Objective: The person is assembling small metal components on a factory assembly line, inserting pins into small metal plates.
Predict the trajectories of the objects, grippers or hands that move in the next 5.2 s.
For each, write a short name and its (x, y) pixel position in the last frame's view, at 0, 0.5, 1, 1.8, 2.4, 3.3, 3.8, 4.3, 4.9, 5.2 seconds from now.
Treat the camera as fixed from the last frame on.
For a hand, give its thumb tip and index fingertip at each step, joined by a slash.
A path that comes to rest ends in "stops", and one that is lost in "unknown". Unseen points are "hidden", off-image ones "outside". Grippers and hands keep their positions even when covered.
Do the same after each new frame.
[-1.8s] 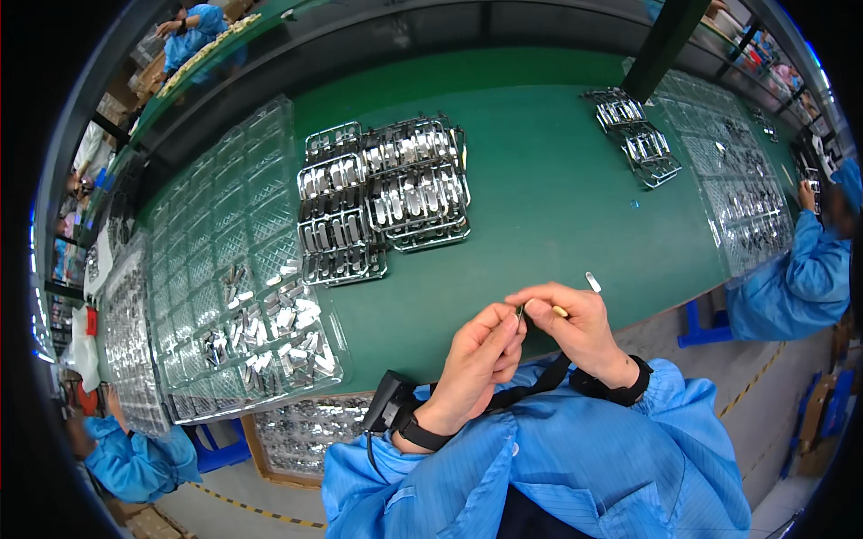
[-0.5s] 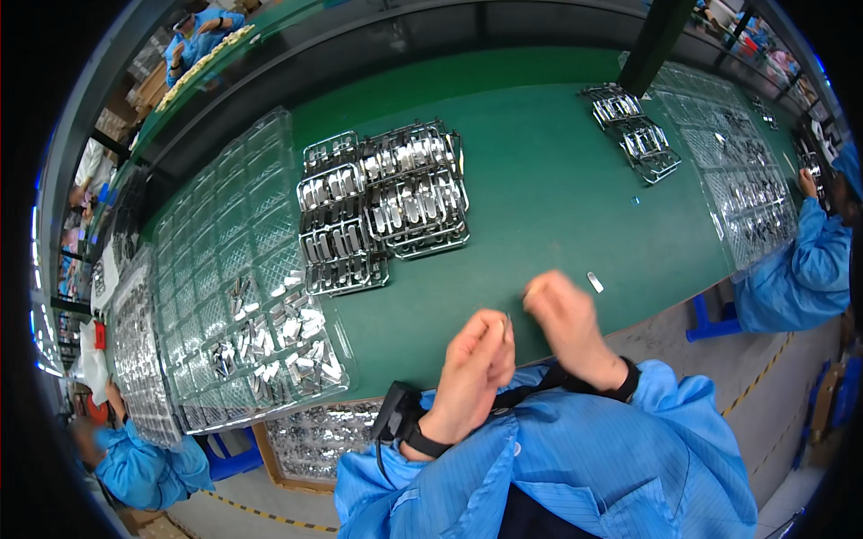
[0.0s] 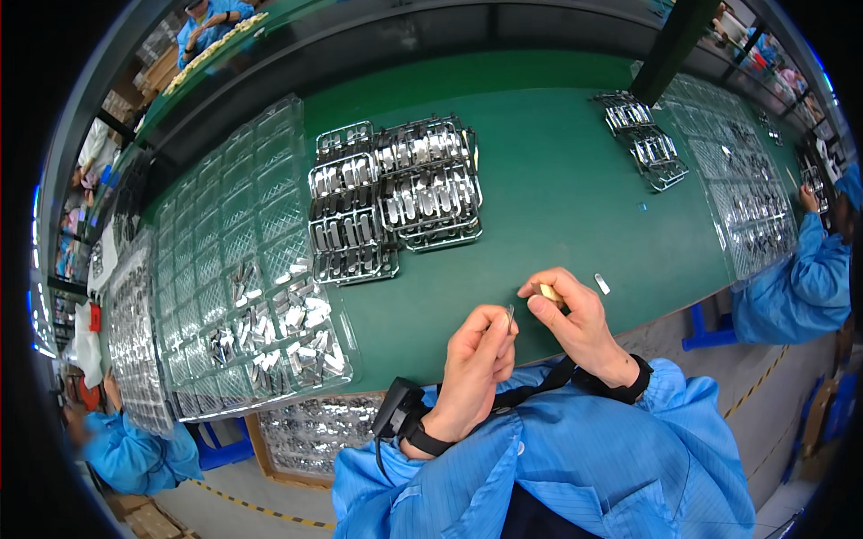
small yellow-handled trimming knife: (550, 292) (554, 296) (558, 300) (534, 316) (546, 291) (607, 309) (591, 308) (584, 321) (561, 318) (552, 307)
small silver metal plate: (601, 283) (601, 283) (601, 283) (601, 283) (601, 283) (600, 281) (593, 283) (547, 320) (519, 314) (514, 321)
left hand: (500, 315)/(509, 330) (508, 316)/(518, 331) (510, 315)/(519, 327) (506, 314)/(516, 329) (504, 320)/(513, 334) (495, 313)/(509, 340) (514, 313)/(526, 320) (526, 320)/(536, 331) (512, 314)/(523, 339) (504, 311)/(521, 338)
right hand: (528, 302)/(529, 290) (531, 303)/(527, 297) (538, 310)/(546, 297) (525, 323)/(534, 318) (541, 298)/(544, 298) (602, 301)/(608, 289) (612, 300)/(615, 301) (568, 331)/(568, 319) (527, 318)/(529, 308) (525, 310)/(529, 298)

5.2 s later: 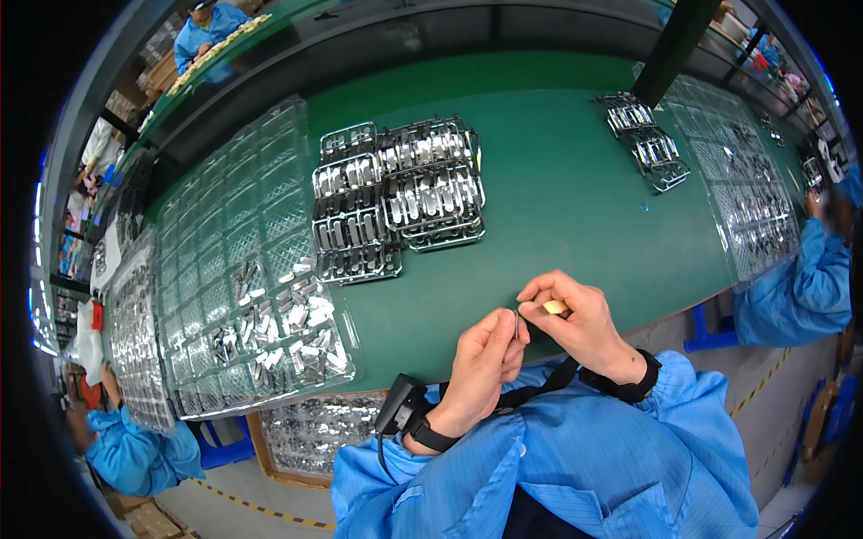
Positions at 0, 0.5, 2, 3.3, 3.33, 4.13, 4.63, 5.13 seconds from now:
small yellow-handled trimming knife: (554, 307) (539, 319) (536, 289) (552, 292) (551, 293) (532, 303) (535, 289) (538, 289)
left hand: (506, 310)/(523, 338) (500, 308)/(515, 338) (501, 312)/(508, 345) (247, 343)/(261, 349) (224, 350)/(237, 354) (223, 342)/(220, 337) stops
right hand: (527, 309)/(531, 298) (526, 327)/(536, 315) (542, 294)/(543, 292) (527, 297)/(524, 295) (528, 295)/(525, 295) (510, 300)/(513, 305) (511, 281)/(517, 289) (512, 281)/(518, 287)

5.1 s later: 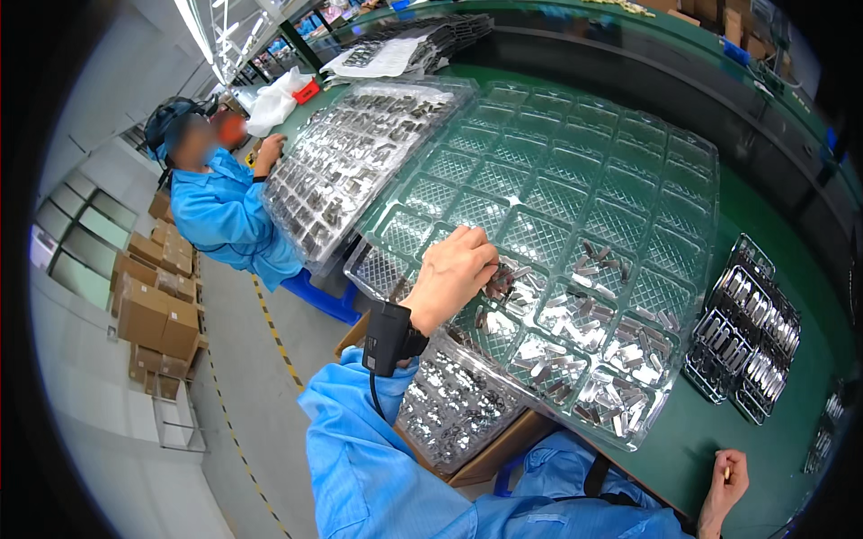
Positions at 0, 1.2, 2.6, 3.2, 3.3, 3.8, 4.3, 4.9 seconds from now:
left hand: (490, 268)/(491, 263) (510, 285)/(498, 281) (479, 287)/(480, 280) (475, 296)/(483, 285) (475, 298)/(482, 285) (476, 300)/(480, 287) (483, 300)/(487, 288) (472, 292)/(466, 285)

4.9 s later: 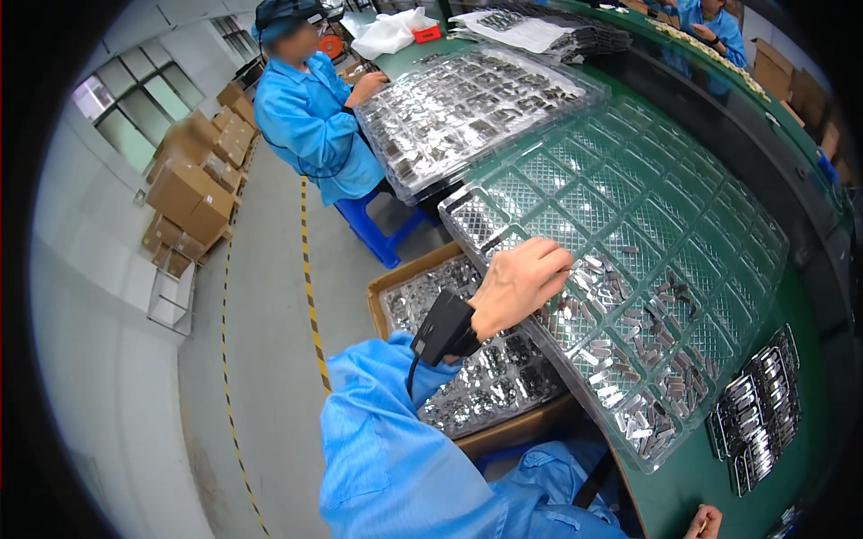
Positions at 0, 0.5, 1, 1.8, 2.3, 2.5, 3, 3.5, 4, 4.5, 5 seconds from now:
left hand: (562, 276)/(561, 267) (552, 289)/(551, 284) (544, 291)/(544, 284) (550, 298)/(547, 295) (549, 294)/(543, 290) (549, 293)/(545, 288) (555, 312)/(567, 303) (553, 312)/(560, 308) (561, 317)/(567, 309) (582, 291)/(580, 285) (586, 290)/(576, 284)
right hand: (700, 511)/(700, 507) (698, 512)/(700, 509) (695, 516)/(695, 513) (694, 518)/(692, 519) (693, 516)/(693, 514) (693, 517)/(694, 514) (695, 518)/(691, 521) stops

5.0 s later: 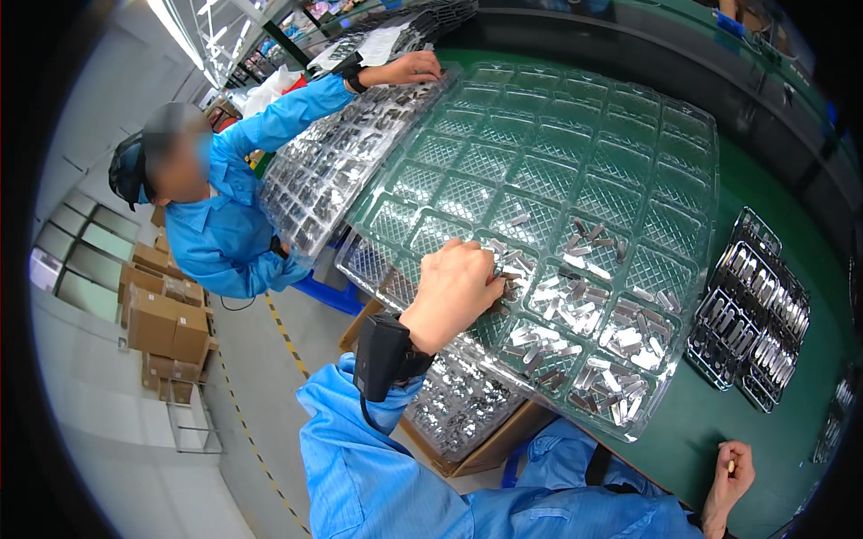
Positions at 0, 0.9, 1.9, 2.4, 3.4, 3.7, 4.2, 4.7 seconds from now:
left hand: (496, 280)/(481, 280) (510, 277)/(511, 268) (524, 232)/(521, 226) (520, 258)/(522, 251) (516, 209)/(515, 203) (513, 209)/(513, 203) (501, 215)/(505, 208) (500, 224)/(508, 218)

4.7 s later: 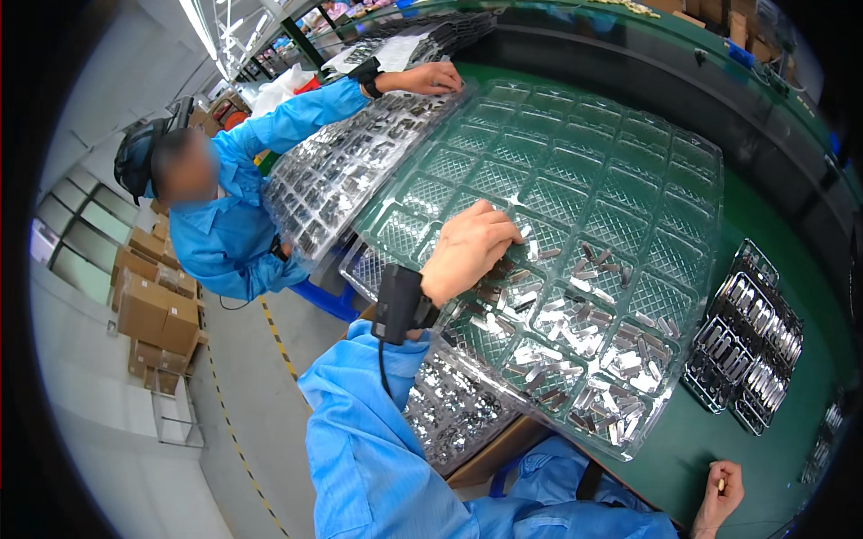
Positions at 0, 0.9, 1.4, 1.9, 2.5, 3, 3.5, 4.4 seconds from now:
left hand: (508, 243)/(517, 238) (487, 286)/(482, 279) (493, 291)/(486, 282) (486, 286)/(478, 283) (492, 293)/(489, 290) (486, 294)/(482, 291) (488, 296)/(490, 287) (507, 287)/(508, 280)

